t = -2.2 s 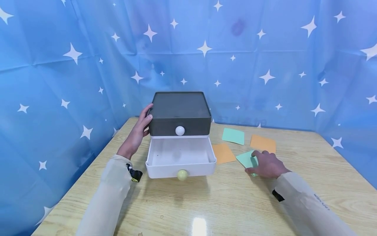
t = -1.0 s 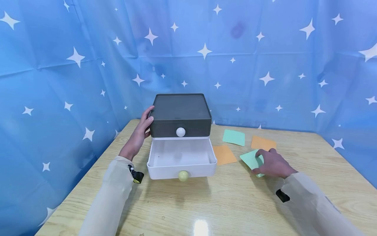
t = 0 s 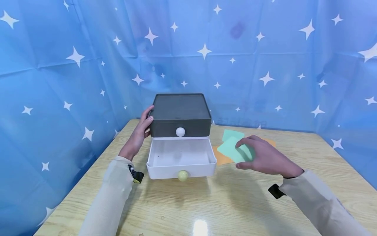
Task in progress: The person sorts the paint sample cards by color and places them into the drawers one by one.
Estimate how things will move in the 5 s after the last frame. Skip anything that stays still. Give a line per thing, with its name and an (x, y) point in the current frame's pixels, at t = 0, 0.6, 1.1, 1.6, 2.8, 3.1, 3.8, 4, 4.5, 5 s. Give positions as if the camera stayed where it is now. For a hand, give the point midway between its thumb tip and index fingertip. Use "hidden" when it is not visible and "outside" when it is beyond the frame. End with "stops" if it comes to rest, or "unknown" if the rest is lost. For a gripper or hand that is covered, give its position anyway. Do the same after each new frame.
green paint sample card: (235, 151) (213, 156) (194, 154) (185, 153) (179, 151) stops
right hand: (240, 159) (221, 164) (204, 161) (195, 157) (229, 137) (235, 138) (237, 138) (237, 139) (239, 139) (241, 141)

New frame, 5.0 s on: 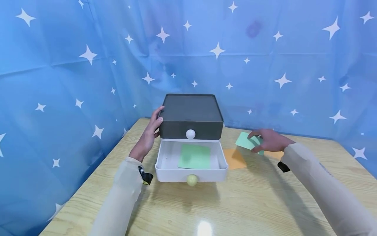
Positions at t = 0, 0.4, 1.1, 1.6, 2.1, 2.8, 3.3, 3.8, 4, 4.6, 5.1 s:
green paint sample card: (249, 142) (253, 153) (251, 158) (231, 159) (208, 163) (197, 159) (194, 157) (194, 157) (194, 157) (194, 157) hidden
white drawer with green knob: (191, 165) (191, 165) (191, 165) (191, 165) (191, 165) (191, 165) (191, 165) (191, 166) (191, 166) (191, 160) (190, 149)
right hand: (253, 146) (259, 160) (257, 166) (240, 166) (215, 168) (205, 164) (202, 167) (195, 190) (196, 185) (194, 174) (192, 158)

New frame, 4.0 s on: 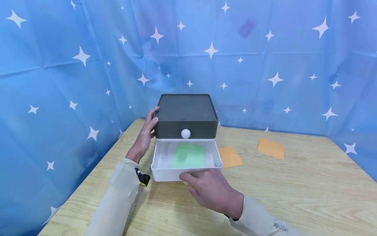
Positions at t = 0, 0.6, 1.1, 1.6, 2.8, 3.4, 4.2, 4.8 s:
white drawer with green knob: (187, 165) (186, 159) (186, 149) stops
olive green drawer with dark knob: hidden hidden (182, 162) (182, 162) (185, 163) (186, 176) stops
right hand: (192, 183) (189, 173) (188, 157) (188, 154) (190, 169) (196, 192) (190, 195) (225, 156)

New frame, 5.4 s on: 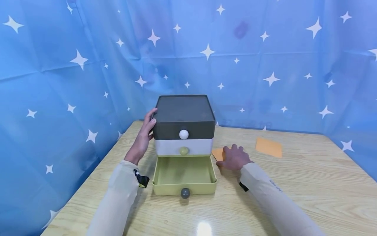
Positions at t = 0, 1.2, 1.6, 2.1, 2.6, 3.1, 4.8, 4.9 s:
orange paint sample card: (219, 155) (226, 158) (226, 163) (212, 172) (197, 175) (189, 172) stops
orange paint sample card: (269, 147) (269, 147) (269, 147) (269, 147) (269, 147) (269, 147) hidden (261, 142)
right hand: (225, 160) (230, 161) (230, 168) (216, 178) (202, 181) (194, 178) unknown

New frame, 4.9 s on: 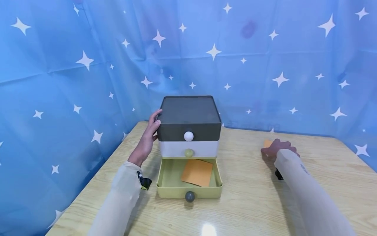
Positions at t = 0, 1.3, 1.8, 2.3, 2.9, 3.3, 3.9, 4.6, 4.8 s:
orange paint sample card: (269, 145) (264, 150) (253, 155) (249, 168) (221, 177) (203, 180) (193, 175) stops
right hand: (275, 148) (269, 152) (256, 159) (250, 175) (227, 186) (211, 188) (202, 182) (199, 187) (194, 196)

